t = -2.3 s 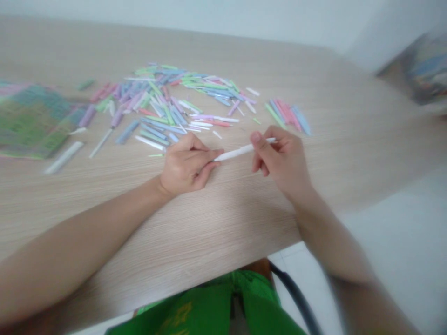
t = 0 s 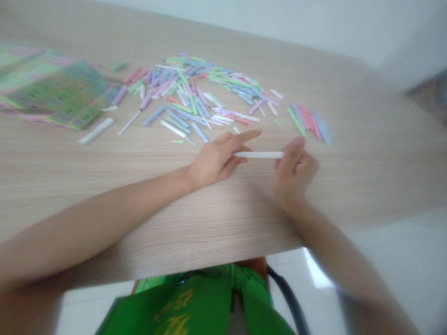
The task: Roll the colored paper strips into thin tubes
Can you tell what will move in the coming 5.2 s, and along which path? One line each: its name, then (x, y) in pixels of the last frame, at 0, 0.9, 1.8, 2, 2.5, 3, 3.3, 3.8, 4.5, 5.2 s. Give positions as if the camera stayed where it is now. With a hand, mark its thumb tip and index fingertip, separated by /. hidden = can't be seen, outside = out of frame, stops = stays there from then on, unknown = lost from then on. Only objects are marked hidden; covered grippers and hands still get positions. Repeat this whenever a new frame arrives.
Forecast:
white pen front barrel: (277, 154) (274, 164) (261, 154) (258, 156) (259, 159) (261, 157) (267, 152) (269, 153) (265, 152) (263, 156)
white pen rear barrel: (249, 154) (258, 168) (227, 170) (225, 177) (240, 168) (239, 161) (243, 158) (229, 166) (238, 159) (236, 160)
left hand: (246, 159)/(253, 147) (266, 169)/(258, 180) (251, 161)/(242, 175) (249, 177)/(239, 179) (251, 182)/(237, 156) (245, 172)/(241, 148) (236, 154)/(236, 152) (251, 161)/(229, 174) (251, 163)/(235, 163) (242, 160)/(233, 160)
right hand: (299, 140)/(275, 167) (284, 143)/(268, 165) (249, 152)/(250, 161) (244, 157)/(250, 165) (244, 157)/(248, 164) (249, 148)/(251, 163) (260, 139)/(257, 159) (257, 152)/(257, 158) (249, 150)/(250, 157) (247, 156)/(249, 157)

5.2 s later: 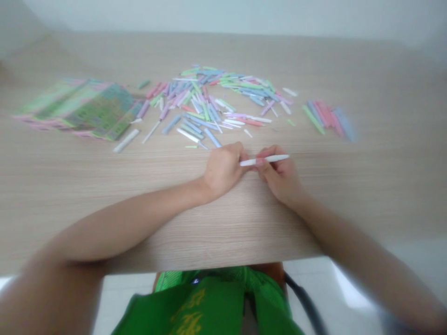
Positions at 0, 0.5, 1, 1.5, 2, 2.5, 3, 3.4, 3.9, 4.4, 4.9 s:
white pen front barrel: (275, 158) (283, 148) (288, 149) (293, 145) (294, 146) (299, 145) (277, 152) (298, 143) (287, 145) (304, 134) (281, 137)
white pen rear barrel: (248, 163) (262, 151) (247, 160) (252, 161) (249, 163) (251, 161) hidden hidden hidden hidden hidden
thin white pen refill: hidden hidden hidden hidden (267, 156) (273, 153) (258, 162) (267, 163) (252, 156) (234, 134) (234, 131)
left hand: (254, 163)/(245, 163) (252, 159)/(252, 149) (259, 146)/(248, 168) (260, 149)/(260, 176) (257, 145)/(256, 158) (259, 153)/(249, 171) (249, 170)/(262, 166) (260, 162)/(250, 174) (248, 152)/(252, 166) (236, 141)/(236, 152) (237, 135)/(241, 147)
right hand: (257, 158)/(261, 160) (283, 135)/(273, 153) (276, 146)/(277, 155) (282, 142)/(280, 154) (294, 136)/(283, 152) (308, 120)/(297, 145) (274, 140)/(270, 156) (301, 125)/(290, 146) (291, 123)/(290, 149) (303, 118)/(295, 136) (274, 138)/(278, 141)

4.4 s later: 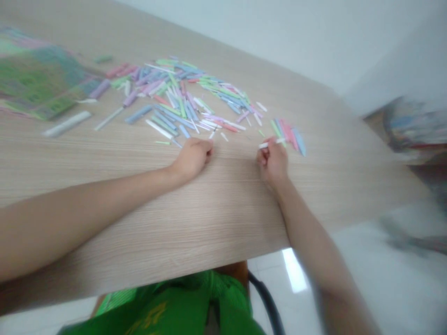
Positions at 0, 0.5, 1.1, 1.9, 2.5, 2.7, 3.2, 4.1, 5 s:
white pen front barrel: (272, 143) (253, 144) (291, 138) (307, 152) (248, 161) (302, 150) (306, 148) (313, 145) hidden
white pen rear barrel: hidden hidden hidden hidden (227, 169) (213, 163) (210, 177) (200, 150) (229, 185)
thin white pen refill: (212, 135) (211, 132) (225, 138) (229, 148) (237, 165) (271, 153) (312, 148) (293, 146) (246, 165)
left hand: (213, 142)/(212, 153) (214, 136)/(218, 149) (225, 148)/(220, 159) (226, 155)/(223, 165) (230, 172)/(226, 175) (225, 174)/(223, 157) (216, 185)/(205, 177) (201, 133)/(199, 129) (248, 180)/(237, 173)
right hand: (272, 130)/(265, 145) (247, 144)/(250, 147) (287, 131)/(290, 141) (314, 130)/(310, 148) (238, 162)/(235, 162) (293, 146)/(278, 155) (337, 146)/(321, 153) (314, 140)/(293, 145) (263, 136)/(254, 158)

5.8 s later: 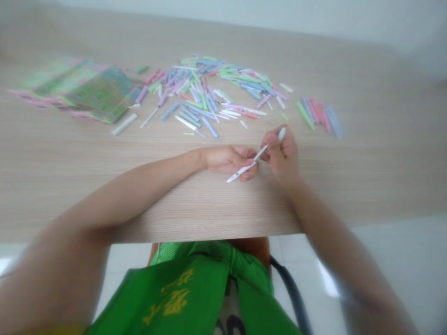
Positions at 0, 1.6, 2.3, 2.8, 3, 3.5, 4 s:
white pen front barrel: (281, 135) (277, 147) (262, 146) (281, 152) (288, 154) (282, 117) (264, 125)
white pen rear barrel: (240, 172) hidden (221, 153) hidden hidden hidden hidden
thin white pen refill: (261, 153) hidden hidden (234, 129) (219, 124) (217, 126) (199, 122)
right hand: (269, 133)/(269, 144) (259, 143)/(269, 159) (241, 144)/(262, 159) (275, 138)/(273, 142) (287, 136)/(290, 139) (281, 118)/(281, 118) (266, 124)/(267, 122)

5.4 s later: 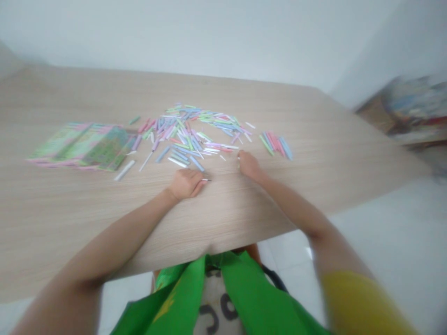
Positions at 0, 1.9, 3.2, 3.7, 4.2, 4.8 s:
white pen front barrel: (239, 159) hidden (220, 182) (221, 180) (225, 182) (228, 181)
white pen rear barrel: hidden hidden (163, 176) (170, 175) (176, 175) (177, 174)
thin white pen refill: (206, 181) (201, 173) (193, 163) (202, 170) (210, 182) (211, 183)
left hand: (207, 182)/(200, 183) (202, 175)/(197, 178) (194, 163)/(191, 167) (201, 172)/(198, 174) (209, 184)/(205, 183) (209, 184)/(206, 182)

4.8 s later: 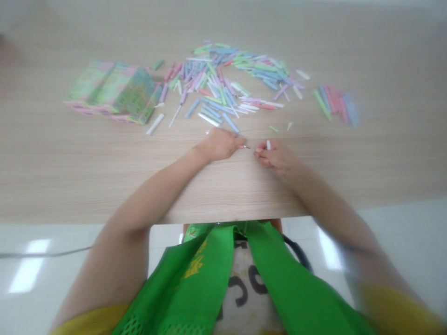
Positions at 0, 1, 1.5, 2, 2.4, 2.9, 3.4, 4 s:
white pen front barrel: (269, 145) (268, 146) (267, 146) (265, 146) (281, 148) (278, 151) (270, 151) (261, 149)
white pen rear barrel: (208, 132) (207, 133) (208, 132) (210, 134) (210, 148) (218, 158) (218, 157) (245, 151)
thin white pen refill: (245, 147) (246, 148) (244, 149) (249, 148) (253, 145) (263, 157) hidden hidden
left hand: (243, 147)/(238, 146) (244, 149)/(237, 147) (244, 149)/(236, 148) (248, 149)/(247, 146) (252, 148)/(251, 148) (261, 157)/(257, 163) (254, 153)/(255, 158) (250, 147)/(241, 122)

